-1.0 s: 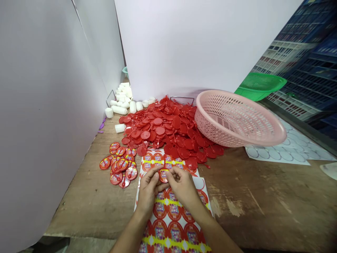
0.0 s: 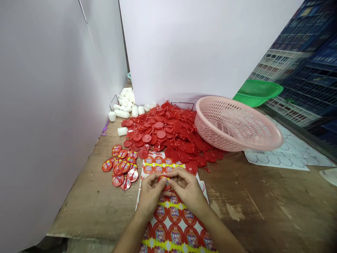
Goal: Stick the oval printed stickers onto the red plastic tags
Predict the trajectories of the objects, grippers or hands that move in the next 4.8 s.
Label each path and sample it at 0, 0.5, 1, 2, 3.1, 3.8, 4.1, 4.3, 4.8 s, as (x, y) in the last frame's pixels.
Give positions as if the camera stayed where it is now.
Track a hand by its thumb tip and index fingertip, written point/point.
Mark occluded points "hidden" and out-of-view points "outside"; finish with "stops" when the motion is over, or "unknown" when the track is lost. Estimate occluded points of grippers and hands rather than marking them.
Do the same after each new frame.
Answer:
sheet of oval printed stickers: (173, 221) (173, 221) (173, 221) (184, 196) (178, 215) (172, 211) (172, 213) (172, 213) (169, 214)
red plastic tag: (164, 183) (166, 192) (162, 192) hidden hidden hidden hidden hidden hidden
left hand: (169, 178)/(168, 178) (170, 188)/(174, 188) (165, 189)/(168, 191) (185, 239)/(182, 183) (161, 201)/(151, 201) (173, 187)/(175, 189) (175, 195)/(182, 195) (174, 194)/(183, 194) (163, 169)/(164, 171)
right hand: (169, 179)/(167, 175) (170, 182)/(171, 187) (166, 186)/(165, 190) (210, 197)/(191, 176) (197, 188)/(192, 177) (204, 187)/(199, 189) (187, 158)/(187, 140) (187, 158)/(182, 144) (168, 175)/(182, 161)

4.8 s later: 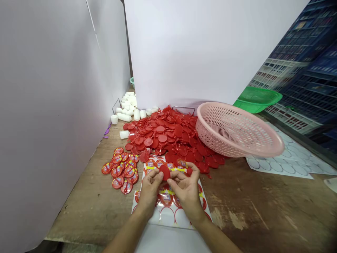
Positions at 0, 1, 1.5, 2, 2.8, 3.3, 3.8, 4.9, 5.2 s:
red plastic tag: (164, 172) (169, 181) (170, 181) (169, 181) (169, 187) (137, 168) hidden hidden hidden
left hand: (164, 172)/(165, 175) (169, 176)/(169, 171) (169, 176)/(170, 172) (174, 178)/(172, 174) (174, 180)/(172, 184) (142, 162)/(139, 157) (168, 205)/(176, 207) (171, 187)/(164, 182) (169, 187)/(163, 182)
right hand: (169, 179)/(184, 165) (177, 177)/(176, 162) (177, 177)/(176, 162) (176, 178)/(175, 161) (171, 182)/(169, 179) (174, 186)/(172, 189) (197, 174)/(194, 177) (189, 194)/(187, 198) (190, 196)/(185, 198)

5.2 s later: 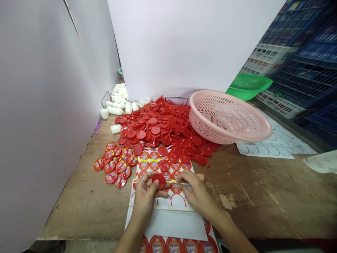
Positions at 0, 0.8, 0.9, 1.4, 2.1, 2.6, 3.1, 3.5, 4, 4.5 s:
red plastic tag: (158, 182) (158, 180) (158, 179) (158, 179) (159, 180) (157, 183) (123, 161) hidden hidden hidden
red plastic tag: (164, 166) (164, 166) (164, 166) (164, 166) (164, 166) (164, 166) (164, 165) (165, 168) (153, 182) (156, 180)
left hand: (162, 178)/(157, 173) (161, 178)/(158, 167) (159, 178)/(158, 167) (157, 178)/(157, 168) (161, 178)/(159, 170) (162, 179)/(162, 177) (131, 160)/(124, 152) (160, 188)/(165, 193) (154, 181)/(156, 185) (159, 178)/(154, 171)
right hand: (183, 184)/(178, 187) (166, 176)/(168, 161) (164, 175)/(167, 163) (165, 175)/(167, 167) (166, 176)/(165, 166) (164, 182)/(157, 175) (164, 171)/(163, 167) (162, 171)/(165, 176) (175, 185)/(169, 185) (177, 189)/(173, 193)

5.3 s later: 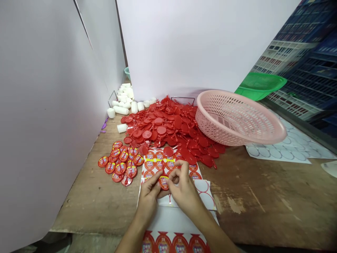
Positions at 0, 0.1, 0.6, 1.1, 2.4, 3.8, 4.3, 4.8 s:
sheet of oval printed stickers: (174, 207) (174, 207) (174, 207) (174, 207) (174, 207) (178, 202) (184, 206) (184, 206)
red plastic tag: (164, 183) (164, 183) (164, 184) (163, 189) (163, 190) hidden hidden hidden
red plastic tag: (168, 151) (168, 151) (168, 151) (168, 151) (168, 151) (156, 179) (152, 180) (161, 183)
left hand: (163, 182)/(164, 172) (162, 180)/(164, 172) (167, 182)/(164, 174) (168, 182)/(167, 184) (171, 184)/(170, 188) (158, 176)/(155, 175) (154, 177)/(152, 176) (161, 182)/(159, 172)
right hand: (169, 179)/(173, 167) (169, 178)/(173, 168) (166, 181)/(164, 173) (167, 185)/(162, 182) (163, 182)/(167, 185) (173, 171)/(168, 170) (173, 188)/(174, 190) (166, 179)/(171, 167)

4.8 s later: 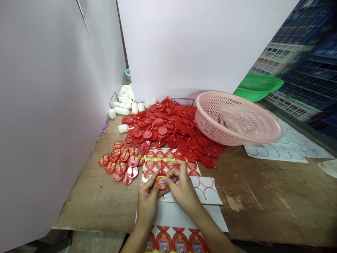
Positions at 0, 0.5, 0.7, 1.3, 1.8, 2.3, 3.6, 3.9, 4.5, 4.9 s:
red plastic tag: (180, 160) (180, 160) (180, 160) (180, 160) (180, 160) (177, 161) (163, 181) stops
left hand: (161, 181)/(160, 171) (160, 180)/(160, 171) (162, 179)/(160, 172) (165, 180)/(166, 178) (161, 178)/(160, 179) (165, 188)/(167, 183) (165, 178)/(163, 180) (168, 180)/(162, 170) (162, 179)/(163, 170) (168, 179)/(165, 172)
right hand: (167, 177)/(171, 166) (167, 177)/(171, 169) (168, 178)/(171, 169) (168, 180)/(163, 179) (174, 174)/(173, 171) (182, 166)/(179, 168) (179, 172)/(180, 172) (169, 178)/(173, 166) (171, 177)/(175, 168) (172, 178)/(174, 168)

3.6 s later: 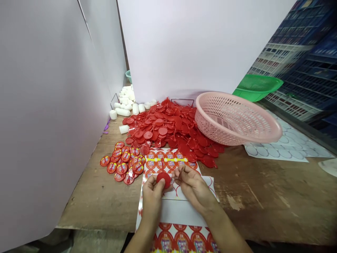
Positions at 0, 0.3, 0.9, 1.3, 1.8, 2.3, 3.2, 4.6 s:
sheet of oval printed stickers: (182, 201) (182, 201) (182, 201) (182, 201) (182, 201) (182, 201) (189, 199) (179, 201)
left hand: (165, 178)/(163, 180) (169, 180)/(163, 170) (163, 179)/(164, 171) (168, 179)/(166, 172) (171, 182)/(166, 175) (169, 180)/(169, 179) unknown
right hand: (179, 171)/(180, 172) (170, 178)/(173, 166) (171, 177)/(175, 168) (173, 178)/(174, 168) (167, 178)/(167, 176) (170, 180)/(166, 179) (175, 179)/(168, 175) (192, 165)/(190, 165)

